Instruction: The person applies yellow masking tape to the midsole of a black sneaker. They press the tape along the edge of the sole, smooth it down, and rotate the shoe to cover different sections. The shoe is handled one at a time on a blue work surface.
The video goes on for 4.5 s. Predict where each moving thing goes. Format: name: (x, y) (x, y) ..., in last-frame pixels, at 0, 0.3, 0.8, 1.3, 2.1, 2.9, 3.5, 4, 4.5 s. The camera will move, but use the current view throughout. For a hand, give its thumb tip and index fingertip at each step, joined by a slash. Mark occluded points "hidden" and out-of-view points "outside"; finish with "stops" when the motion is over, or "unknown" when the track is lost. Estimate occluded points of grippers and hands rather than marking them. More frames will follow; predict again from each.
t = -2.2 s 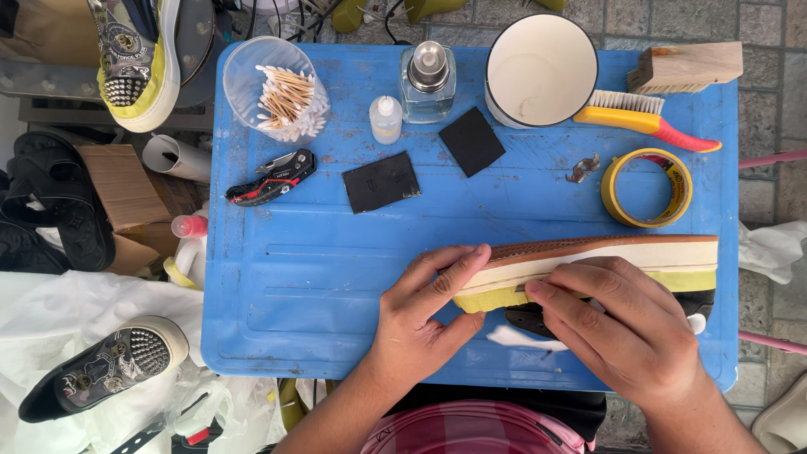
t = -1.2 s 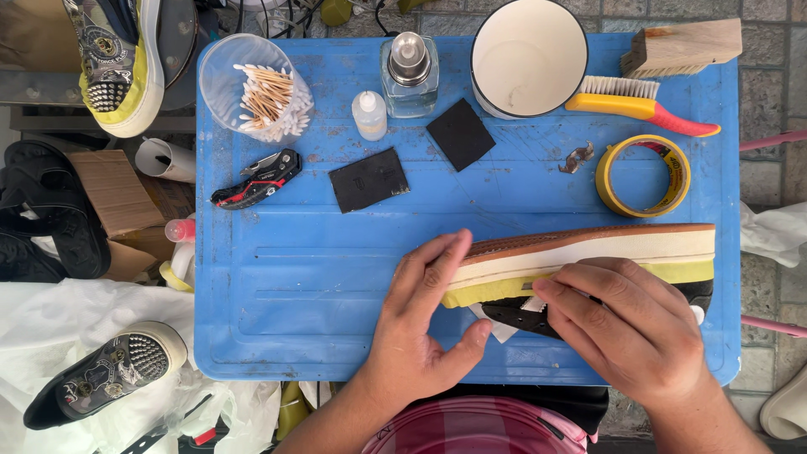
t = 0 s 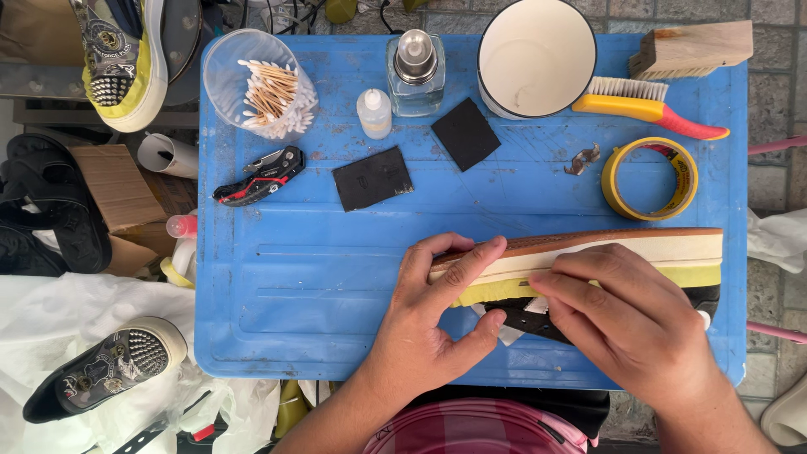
black sneaker with white stripes and yellow tape: (580, 281) (578, 279) (579, 281) (580, 279) (591, 278) stops
small metal blade: (525, 282) (515, 276) (513, 277) (522, 275) (546, 275) (552, 277) (541, 276) (541, 275) (567, 275)
left hand: (500, 320)/(501, 247) (500, 319)/(499, 247) (499, 320)/(500, 248) (498, 317)/(498, 245) (520, 295)/(524, 236) (517, 293)/(526, 243) (516, 290)/(530, 240) stops
right hand: (542, 297)/(542, 272) (531, 297)/(532, 268) (530, 298)/(531, 272) (536, 304)/(539, 268) (563, 286)/(566, 265) (564, 289)/(568, 270) (556, 295)/(561, 270) (556, 287)/(561, 266) (581, 284)/(585, 264)

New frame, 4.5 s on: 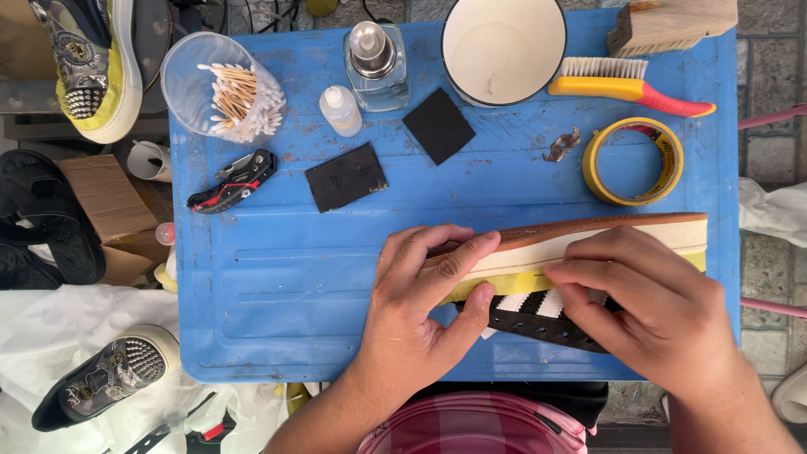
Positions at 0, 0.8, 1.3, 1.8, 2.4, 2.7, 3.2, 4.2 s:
black sneaker with white stripes and yellow tape: (565, 277) (568, 275) (568, 277) (569, 279) (579, 279) stops
small metal blade: (541, 274) (524, 271) (527, 274) (543, 275) (540, 274) (535, 278) (534, 277) (542, 280)
left hand: (486, 291)/(493, 236) (485, 289)/(491, 236) (486, 290)/(494, 238) (486, 293)/(492, 239) (511, 288)/(503, 239) (510, 285)/(508, 240) (510, 287)/(512, 240) (513, 285)/(514, 237)
right hand: (557, 282)/(557, 262) (542, 289)/(543, 266) (541, 287)/(546, 266) (559, 289)/(562, 263) (556, 289)/(560, 266) (555, 306)/(556, 274) (550, 289)/(554, 269) (558, 291)/(560, 271)

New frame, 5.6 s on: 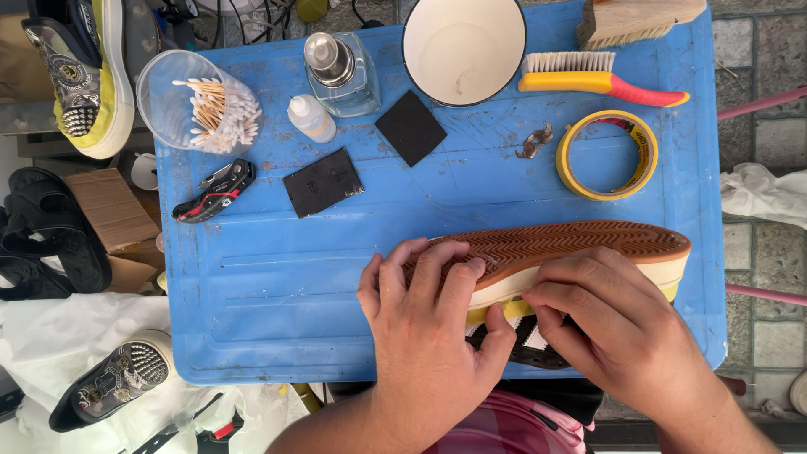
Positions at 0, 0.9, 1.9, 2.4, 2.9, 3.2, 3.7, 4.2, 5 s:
black sneaker with white stripes and yellow tape: (545, 285) (538, 286) (539, 284) (538, 284) (536, 285) (535, 285) (529, 283) (532, 285) (497, 304)
small metal blade: (518, 298) (506, 294) (503, 295) (513, 295) (519, 296) (522, 312) (526, 319) (521, 319) hidden
left hand: (497, 311)/(477, 266) (474, 304)/(483, 251) (476, 298)/(488, 250) (475, 295)/(492, 247) (493, 301)/(485, 252) (496, 325)/(484, 274) (513, 327)/(486, 284) (502, 325)/(486, 284) (543, 312)/(545, 205)
right hand: (531, 313)/(542, 291) (522, 313)/(530, 290) (519, 315)/(523, 287) (528, 308)/(535, 285) (539, 315)/(541, 287) (542, 333)/(544, 310) (542, 336)/(543, 322) (535, 337)/(533, 318) (667, 333)/(674, 338)

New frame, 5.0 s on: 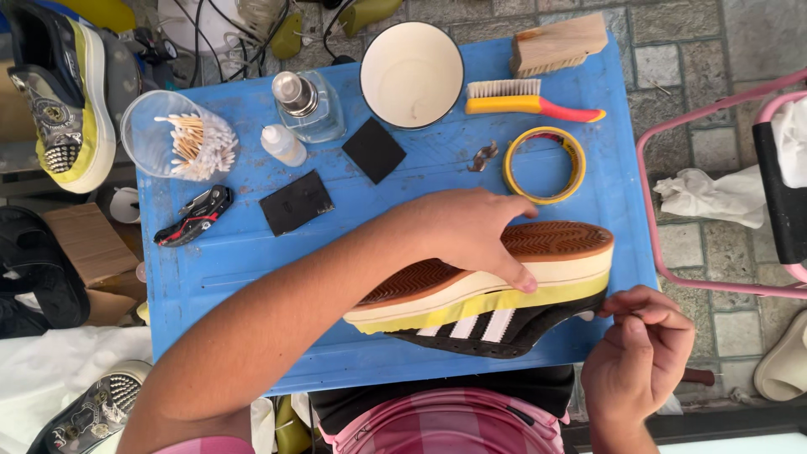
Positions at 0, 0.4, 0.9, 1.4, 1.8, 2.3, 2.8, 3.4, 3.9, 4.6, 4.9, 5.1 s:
black sneaker with white stripes and yellow tape: (485, 293) (495, 264) (471, 242) (465, 233) (468, 233) (474, 235) (477, 233) (488, 232) stops
small metal blade: hidden hidden hidden hidden hidden (444, 255) (448, 249) (450, 250) (451, 249) (452, 246) (452, 249) (478, 247)
left hand: (528, 297)/(528, 204) (446, 265)/(411, 194) (449, 286)/(420, 239) (384, 242)/(356, 227) (431, 242)/(408, 223) (431, 248)/(406, 225) (440, 253)/(420, 221) (440, 250)/(427, 228) (433, 251)/(431, 230) (454, 242)/(432, 225) (454, 245)/(430, 229) (455, 248)/(428, 231)
right hand: (635, 319)/(641, 323) (679, 259)/(683, 247) (527, 225)/(521, 218) (516, 224)/(515, 216) (507, 242)/(504, 230) (471, 265)/(458, 247) (470, 262)/(461, 247) (475, 257)/(466, 246) (475, 265)/(465, 245) (475, 262)/(463, 242) (476, 266)/(464, 245) (506, 259)/(494, 242)

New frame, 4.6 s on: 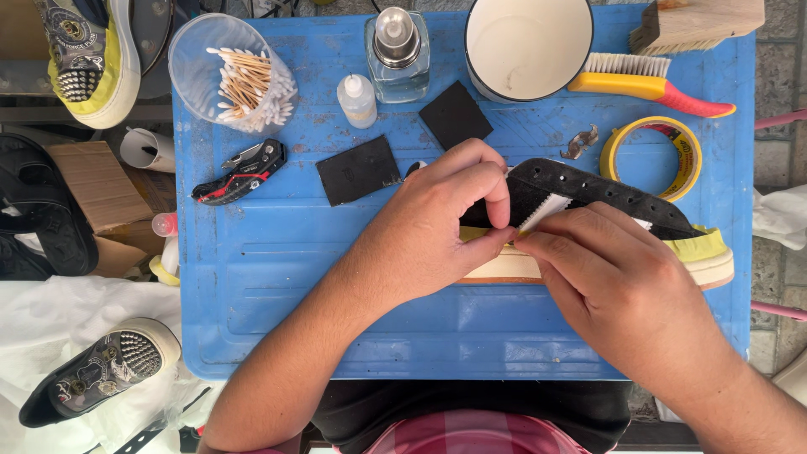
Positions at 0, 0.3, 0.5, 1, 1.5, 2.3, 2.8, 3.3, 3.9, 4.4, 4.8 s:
small metal blade: (511, 243) (512, 246) (542, 245) (536, 248) (583, 228) (593, 232) (564, 255) (527, 250) (531, 252) stops
left hand: (512, 238)/(490, 218) (512, 242)/(488, 222) (513, 245)/(487, 225) (526, 248)/(492, 227) (524, 252)/(507, 201) (543, 251)/(549, 176) (519, 286)/(558, 182) (517, 304)/(531, 243) (517, 303)/(534, 242) (515, 301)/(526, 245) (512, 303)/(529, 250)
right hand: (537, 262)/(526, 239) (539, 267)/(528, 244) (573, 261)/(563, 240) (566, 267)/(555, 243) (599, 237)/(605, 225) (608, 244)/(617, 226) (582, 263)/(583, 242) (564, 273)/(544, 242) (566, 272)/(546, 241) (567, 278)/(544, 243) (566, 279)/(546, 246)

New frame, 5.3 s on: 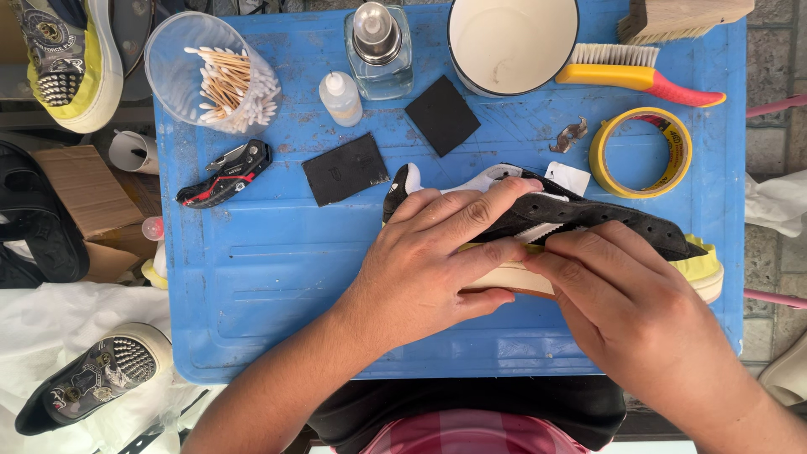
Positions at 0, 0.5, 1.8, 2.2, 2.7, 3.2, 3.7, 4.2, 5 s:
black sneaker with white stripes and yellow tape: (550, 240) (550, 240) (555, 243) (559, 243) (569, 242) (557, 250) (551, 250) (554, 248) (552, 241)
small metal blade: (525, 260) (528, 261) (617, 224) (621, 232) (619, 243) (608, 250) (610, 243) (623, 236) (628, 211)
left hand: (500, 301)/(516, 257) (503, 302)/(525, 257) (529, 260)/(569, 196) (536, 257)/(583, 196) (537, 252)/(578, 181) (514, 268)/(540, 178) (525, 273)/(539, 184) (539, 269)/(546, 182) (500, 261)/(499, 116)
right hand: (555, 291)/(529, 252) (556, 299)/(538, 260) (642, 231)/(645, 223) (638, 239)/(651, 228) (638, 248)/(649, 234) (628, 259)/(636, 249) (626, 251)/(639, 241) (638, 236)/(650, 231) (645, 215)/(659, 206)

